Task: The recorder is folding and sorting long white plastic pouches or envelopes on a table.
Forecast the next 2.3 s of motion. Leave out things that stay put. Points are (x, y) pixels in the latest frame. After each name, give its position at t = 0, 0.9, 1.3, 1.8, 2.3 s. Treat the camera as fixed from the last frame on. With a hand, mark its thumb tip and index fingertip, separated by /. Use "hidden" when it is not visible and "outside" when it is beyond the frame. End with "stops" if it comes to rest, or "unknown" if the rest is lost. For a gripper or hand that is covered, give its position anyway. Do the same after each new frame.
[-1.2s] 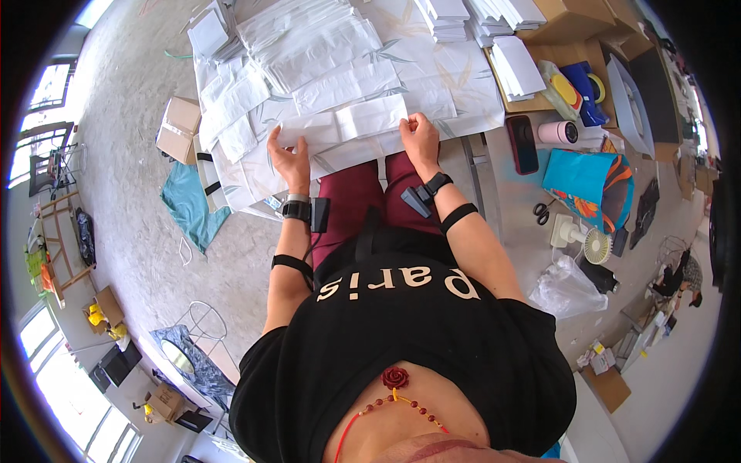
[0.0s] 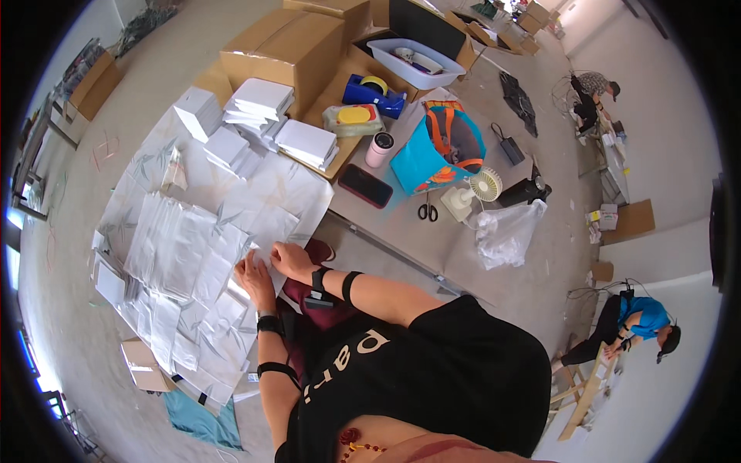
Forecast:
long white plastic pouch: (262, 257) (260, 245) (265, 243) (262, 245) (241, 288)
left hand: (260, 263)/(251, 251) (266, 260)/(253, 249) (269, 260)/(255, 248) stops
right hand: (272, 254)/(276, 251) (283, 221)/(284, 213) (280, 219)/(288, 214) (278, 216)/(285, 211) (257, 243)/(260, 238)

